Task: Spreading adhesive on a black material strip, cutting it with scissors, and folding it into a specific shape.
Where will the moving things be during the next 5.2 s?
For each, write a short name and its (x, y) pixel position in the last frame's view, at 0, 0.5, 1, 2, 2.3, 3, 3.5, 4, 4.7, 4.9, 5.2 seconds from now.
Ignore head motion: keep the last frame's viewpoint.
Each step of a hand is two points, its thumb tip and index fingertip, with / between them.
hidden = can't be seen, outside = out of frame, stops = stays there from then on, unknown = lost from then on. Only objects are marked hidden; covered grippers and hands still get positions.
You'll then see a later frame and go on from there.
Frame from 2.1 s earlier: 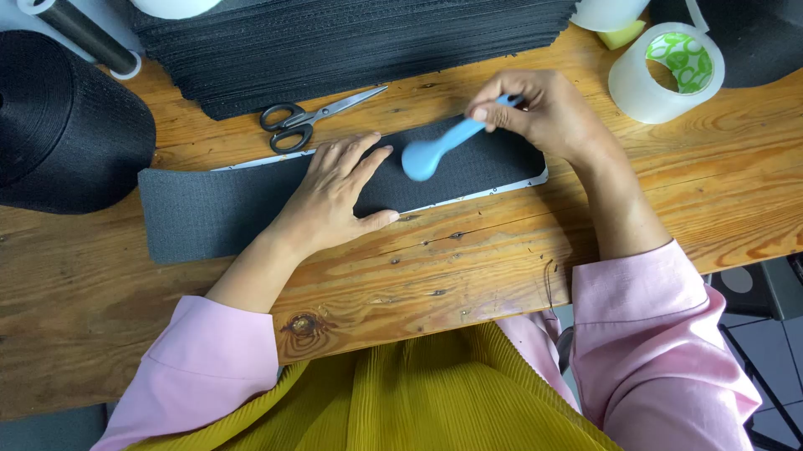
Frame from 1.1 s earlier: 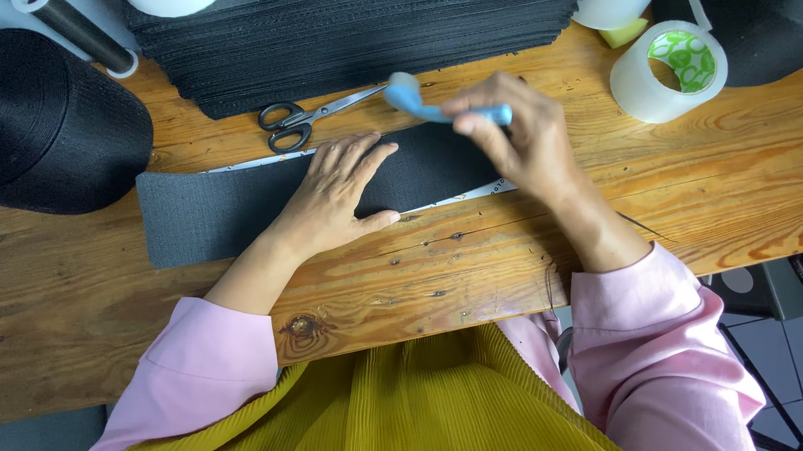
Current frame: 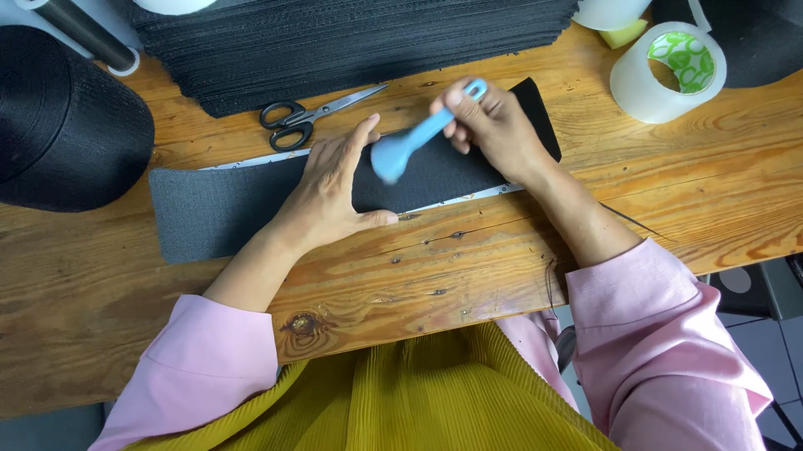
black fabric strip: (364, 185) (362, 179) (372, 174) (389, 182) (399, 189) (417, 171) (427, 164) (425, 172) (426, 165) (424, 174) (422, 180)
light blue plastic applicator: (424, 132) (433, 130) (425, 159) (424, 119) (419, 135) (420, 131) (424, 115) (411, 143) (414, 127) (412, 151) (404, 164)
left hand: (399, 224)/(375, 120) (383, 226)/(367, 119) (396, 229)/(373, 109) (404, 236)/(382, 119) (408, 232)/(385, 120) (379, 222)/(364, 110) (399, 221)/(376, 110) (399, 225)/(371, 109) stops
right hand: (448, 96)/(435, 114) (461, 84)/(445, 109) (436, 107)/(430, 128) (452, 85)/(434, 101) (447, 91)/(431, 112) (446, 86)/(431, 103) (454, 79)/(438, 93) (432, 100)/(419, 121) (443, 87)/(427, 105) (430, 103)/(418, 126) (421, 119)/(412, 141)

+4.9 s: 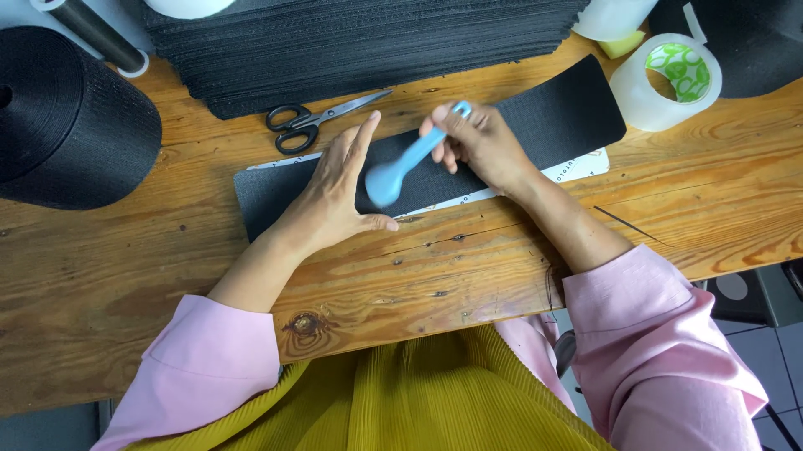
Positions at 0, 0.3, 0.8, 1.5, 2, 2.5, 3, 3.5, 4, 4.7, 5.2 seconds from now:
black fabric strip: (427, 177) (424, 183) (426, 171) (435, 170) (438, 164) (445, 168) (449, 182) (450, 183) (447, 169) (509, 132) (511, 129)
light blue plastic applicator: (414, 154) (406, 167) (407, 143) (407, 144) (416, 119) (415, 127) (401, 163) (396, 169) (404, 133) (400, 167) (401, 160)
left hand: (402, 230)/(375, 114) (404, 232)/(376, 113) (404, 227)/(380, 114) (364, 234)/(359, 117) (367, 230)/(359, 116) (377, 230)/(368, 118) (390, 228)/(371, 111) (389, 229)/(366, 112) (347, 241)/(344, 115) (365, 233)/(362, 122) (380, 230)/(366, 116)
right hand: (432, 108)/(421, 130) (424, 123)/(414, 144) (433, 104)/(418, 121) (432, 104)/(419, 121) (448, 88)/(432, 101) (448, 91)/(429, 107) (424, 122)/(412, 140) (417, 128)/(405, 144) (434, 103)/(418, 115) (420, 124)/(408, 142) (421, 118)/(409, 134)

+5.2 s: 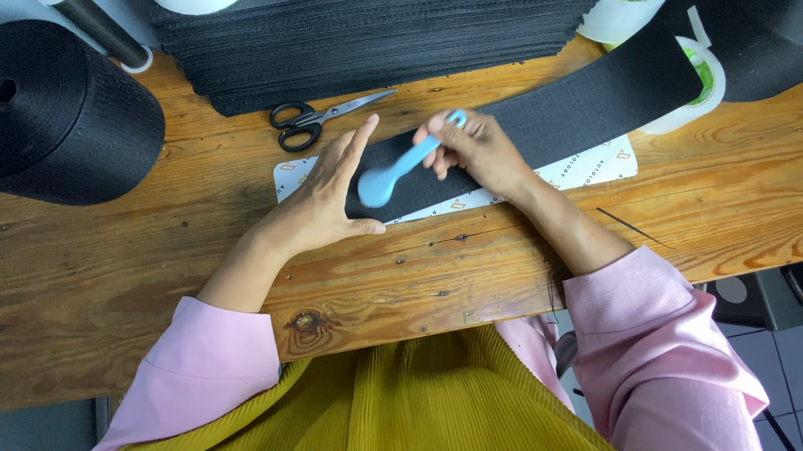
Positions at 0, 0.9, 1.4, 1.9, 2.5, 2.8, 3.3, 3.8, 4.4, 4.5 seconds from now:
black fabric strip: (519, 132) (530, 149) (524, 151) (524, 153) (528, 138) (478, 161) (463, 170) (457, 169) (445, 172) (442, 179)
light blue plastic applicator: (408, 160) (406, 134) (387, 172) (386, 173) (412, 155) (431, 125) (424, 130) (432, 139) (433, 151) (425, 167)
white patterned card: (457, 203) (457, 203) (457, 203) (457, 203) (457, 203) (453, 201) (404, 128) (416, 128) stops
left hand: (386, 230)/(374, 116) (374, 236)/(362, 114) (380, 238)/(358, 109) (384, 239)/(362, 113) (371, 238)/(357, 120) (345, 236)/(347, 124) (349, 224)/(357, 157) (354, 233)/(359, 160) (366, 226)/(352, 138) (367, 227)/(355, 142)
right hand: (429, 119)/(416, 135) (439, 111)/(420, 120) (411, 149)/(399, 156) (408, 153)/(394, 155) (438, 113)/(423, 131) (463, 90)/(443, 111) (452, 96)/(436, 110) (457, 94)/(443, 115) (453, 102)/(442, 125) (438, 119)/(430, 142)

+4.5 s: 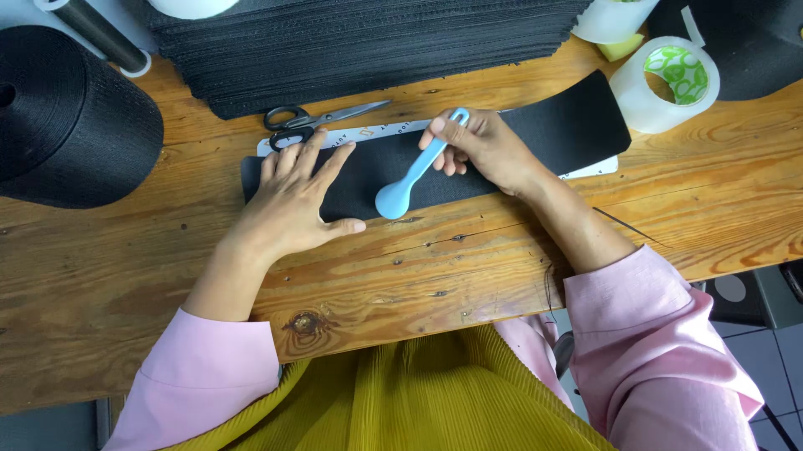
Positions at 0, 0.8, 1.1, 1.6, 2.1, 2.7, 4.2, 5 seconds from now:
black fabric strip: (437, 179) (408, 171) (424, 173) (423, 175) (422, 175) (413, 181) (375, 185) (330, 186)
light blue plastic applicator: (419, 167) (428, 176) (438, 118) (454, 113) (461, 110) (453, 117) (453, 98) (453, 105)
left hand: (362, 227)/(349, 142) (352, 234)/(347, 156) (346, 235)/(345, 156) (367, 229)/(357, 149) (362, 229)/(354, 151) (351, 232)/(352, 150) (318, 173)/(331, 151) (289, 154)/(286, 150)
right hand: (431, 118)/(424, 142) (434, 121)/(426, 146) (472, 78)/(451, 98) (483, 70)/(465, 96) (494, 62)/(473, 91) (485, 68)/(464, 97) (484, 85)/(479, 71) (472, 96)/(475, 77)

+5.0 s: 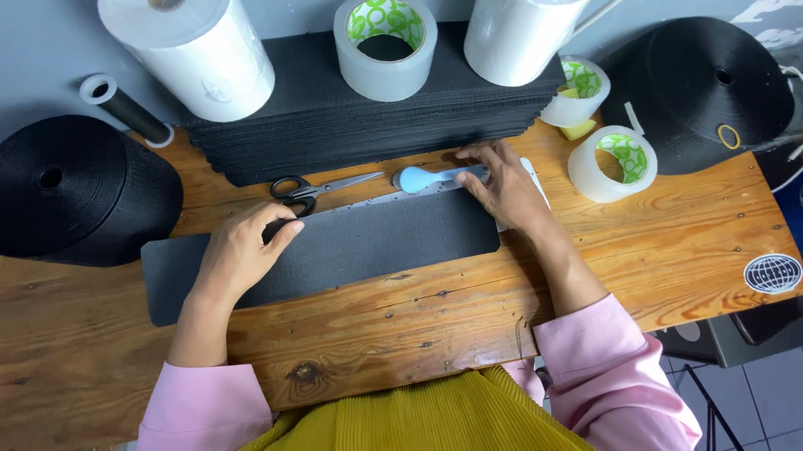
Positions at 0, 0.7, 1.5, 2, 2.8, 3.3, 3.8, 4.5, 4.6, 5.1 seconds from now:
black fabric strip: (333, 248) (327, 241) (349, 259) (343, 285) (317, 265) (317, 281) (318, 277) (323, 281) stops
light blue plastic applicator: (439, 177) hidden hidden hidden (455, 173) stops
black-handled scissors: (317, 190) (317, 190) (317, 190) (317, 190) (317, 190) hidden hidden (383, 180) (384, 172) (435, 206)
left hand: (299, 223)/(295, 217) (282, 230)/(279, 222) (334, 248)/(324, 206) (362, 211)/(337, 146) (259, 160)/(262, 155) (286, 167)/(258, 138) (302, 177)/(280, 141) (314, 186)/(292, 147) stops
right hand: (455, 173)/(458, 155) (465, 170)/(461, 165) (454, 186)/(446, 173) (424, 191)/(410, 186) (396, 205)/(386, 191) (361, 185)/(359, 181) (370, 181)/(373, 173) (381, 181)/(379, 172) (385, 171)/(382, 162) (422, 150)/(421, 116)

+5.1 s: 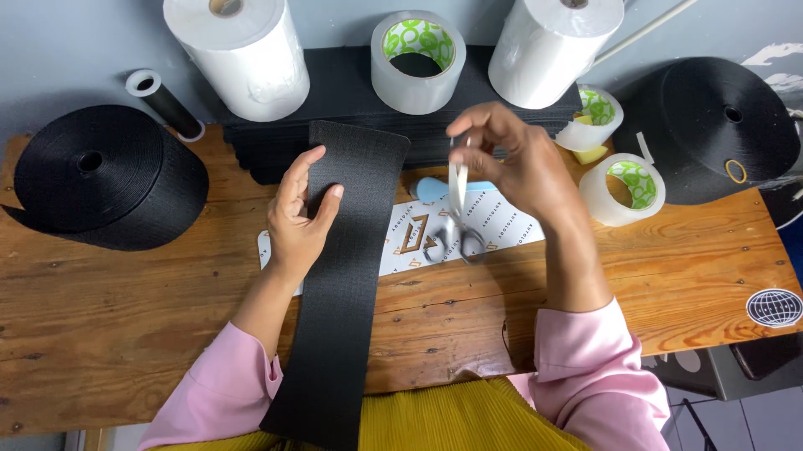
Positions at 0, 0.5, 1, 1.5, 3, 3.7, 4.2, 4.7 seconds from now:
black fabric strip: (341, 282) (337, 281) (337, 278) (338, 279) (331, 280) (334, 283) (350, 297) (333, 241)
black-handled scissors: (455, 215) (433, 266) (432, 265) (437, 265) (434, 257) (471, 139) (485, 141) (493, 139)
left hand: (337, 189)/(318, 151) (329, 184)/(309, 147) (332, 183)/(312, 146) (329, 182)/(308, 144) (324, 187)/(301, 148) (349, 201)/(335, 160) (384, 259)/(347, 172) (287, 248)/(314, 198)
right hand: (447, 162)/(449, 131) (404, 219)/(399, 192) (449, 278)/(457, 255) (453, 293)/(464, 267) (458, 272)/(460, 262) (423, 191)/(437, 176) (437, 178)/(462, 167) (458, 185)/(480, 162)

